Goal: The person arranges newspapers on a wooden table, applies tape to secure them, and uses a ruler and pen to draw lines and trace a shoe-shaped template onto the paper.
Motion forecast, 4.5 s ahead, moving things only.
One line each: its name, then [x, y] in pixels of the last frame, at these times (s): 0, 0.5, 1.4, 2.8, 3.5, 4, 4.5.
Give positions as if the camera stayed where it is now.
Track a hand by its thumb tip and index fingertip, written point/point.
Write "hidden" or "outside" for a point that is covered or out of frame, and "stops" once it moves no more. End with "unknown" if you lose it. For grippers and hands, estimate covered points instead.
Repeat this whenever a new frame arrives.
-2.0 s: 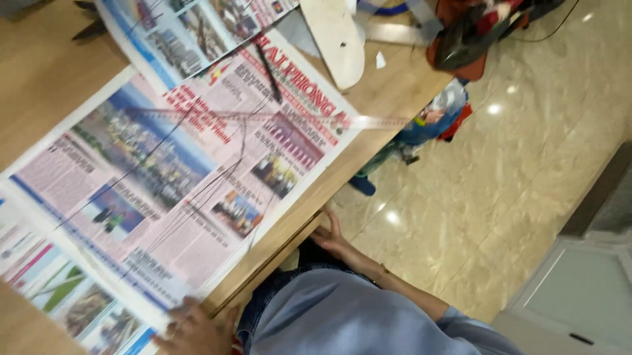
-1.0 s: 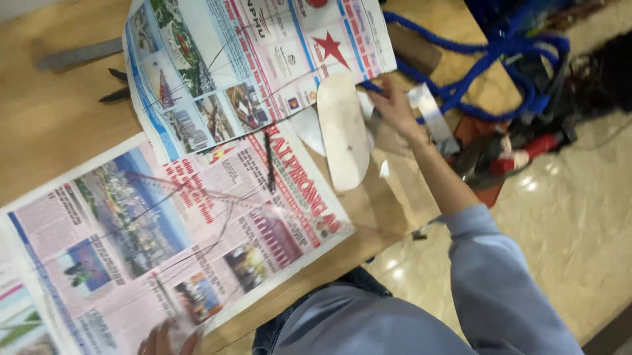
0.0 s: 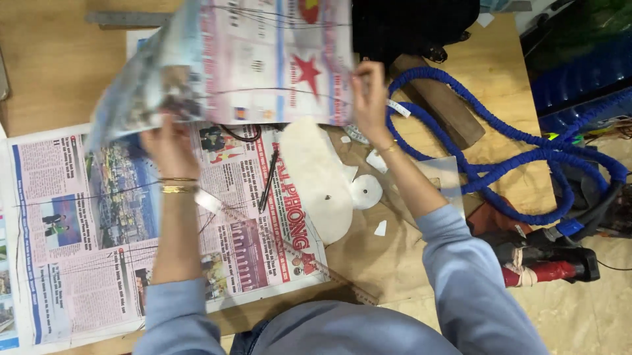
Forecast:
newspaper sheet with red star logo: [237, 59] [163, 69] [93, 87] [88, 111] stops
black hooded garment: [380, 30] [380, 30] [267, 36] [225, 44] [215, 42] [202, 42] [205, 43]
left hand: [171, 113]/[157, 110] [101, 142]/[100, 147] [46, 176]/[52, 174] [222, 68]/[231, 58] [216, 67]/[228, 60] [211, 49]/[224, 39] [238, 104]/[239, 101]
right hand: [353, 75]/[353, 71] [351, 63]/[351, 39] [316, 33]/[286, 11] [256, 93]/[258, 29] outside [288, 3]/outside outside

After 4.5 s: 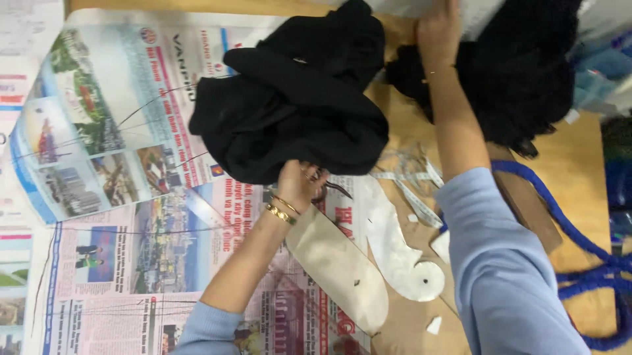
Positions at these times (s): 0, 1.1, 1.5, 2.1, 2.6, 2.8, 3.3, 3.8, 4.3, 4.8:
black hooded garment: [294, 99] [277, 163] stops
red tape dispenser: hidden hidden [409, 155] outside [371, 332] [377, 339] [372, 330] stops
strip of clear tape: hidden hidden hidden hidden hidden hidden hidden [414, 347] [402, 347] outside
left hand: [305, 157]/[307, 155] [321, 226]/[327, 213] [310, 311]/[316, 293] outside/[385, 328] [349, 341]/[355, 307] [389, 353]/[394, 322] [377, 336]/[375, 326] [372, 342]/[377, 314] [372, 344]/[377, 319] [377, 340]/[381, 315]

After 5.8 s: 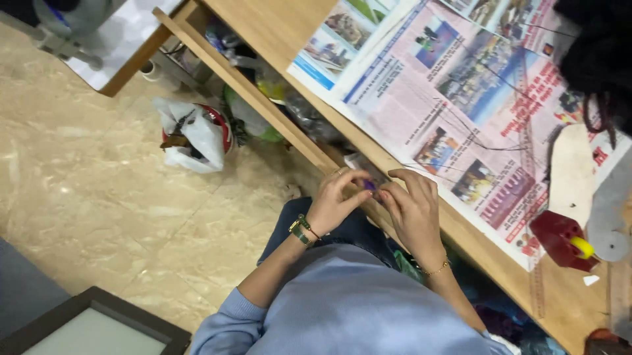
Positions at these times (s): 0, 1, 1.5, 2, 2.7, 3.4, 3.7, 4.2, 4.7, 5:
strip of clear tape: [380, 183] [399, 95] hidden hidden hidden hidden hidden hidden hidden hidden
left hand: [373, 193]/[371, 176] [359, 146]/[359, 115] [332, 119]/[333, 87] [331, 123]/[337, 93] [331, 126]/[333, 92] [326, 122]/[325, 85] [324, 121]/[323, 84] [324, 122]/[324, 85] [325, 128]/[330, 93] [325, 130]/[332, 95]
right hand: [380, 192]/[383, 193] [393, 98]/[401, 88] [343, 94]/[368, 56] [351, 82]/[378, 43] outside [337, 90]/[367, 50] [338, 92]/[368, 51] [332, 93]/[368, 49] stops

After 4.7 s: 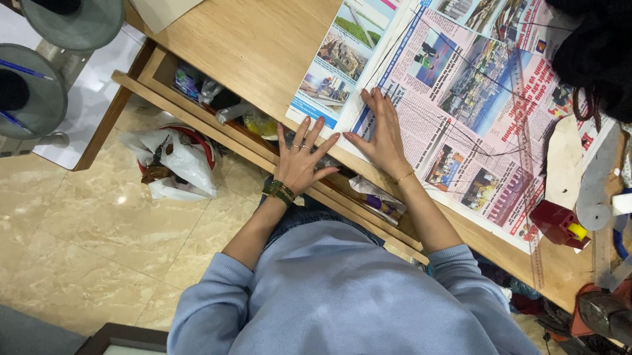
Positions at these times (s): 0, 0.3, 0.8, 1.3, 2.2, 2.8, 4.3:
strip of clear tape: hidden hidden [377, 104] [347, 116] [340, 119] [341, 118] hidden
left hand: [340, 169]/[342, 135] [340, 170]/[344, 137] [341, 169]/[345, 137] [340, 168]/[343, 138] [339, 167]/[343, 137] [337, 167]/[341, 138] [336, 129]/[332, 95]
right hand: [342, 135]/[377, 88] [343, 134]/[378, 87] [377, 109]/[378, 93] [349, 118]/[352, 123] [341, 124]/[352, 119] [339, 122]/[366, 93] [418, 109]/[451, 85]

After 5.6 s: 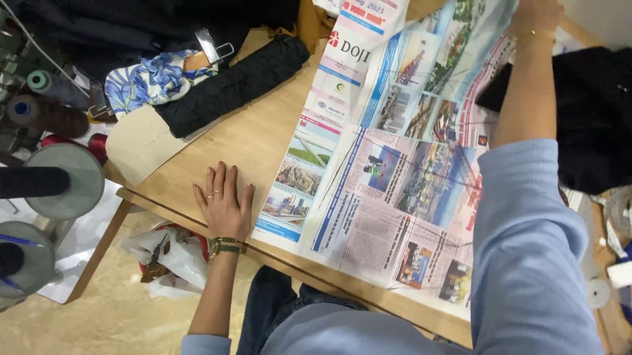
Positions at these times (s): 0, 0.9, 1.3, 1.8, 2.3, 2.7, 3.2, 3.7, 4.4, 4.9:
newspaper sheet with red star logo: hidden [481, 35] [473, 30] [463, 106] stops
strip of clear tape: hidden hidden hidden hidden hidden hidden hidden hidden [570, 332] [563, 344]
left hand: [253, 184]/[235, 168] [247, 187]/[231, 168] [248, 187]/[231, 167] [253, 190]/[236, 172] [250, 188]/[235, 171] [407, 268]/[415, 250] [549, 333]/[589, 311] [538, 321]/[574, 296] [539, 322]/[577, 296] [549, 326]/[585, 297]

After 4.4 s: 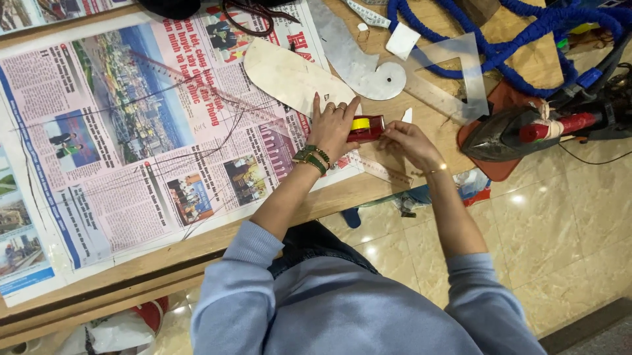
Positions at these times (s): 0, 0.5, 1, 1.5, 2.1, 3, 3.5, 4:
red tape dispenser: [355, 128] [359, 124] [334, 136] stops
strip of clear tape: [383, 133] [379, 149] [316, 147] [40, 234] [35, 208] [29, 210] [21, 235] [31, 229]
left hand: [356, 146]/[357, 98] [360, 144]/[358, 94] [269, 190]/[241, 160] [143, 274]/[100, 257] [142, 292]/[95, 274] [127, 277]/[90, 266] [125, 252]/[95, 253] [124, 248]/[89, 255]
right hand: [384, 131]/[383, 134] [394, 143]/[389, 144] [322, 139]/[320, 140] [47, 238]/[49, 235] [32, 211]/[44, 206] [33, 216]/[42, 210] [17, 241]/[39, 231] [29, 237]/[49, 222]

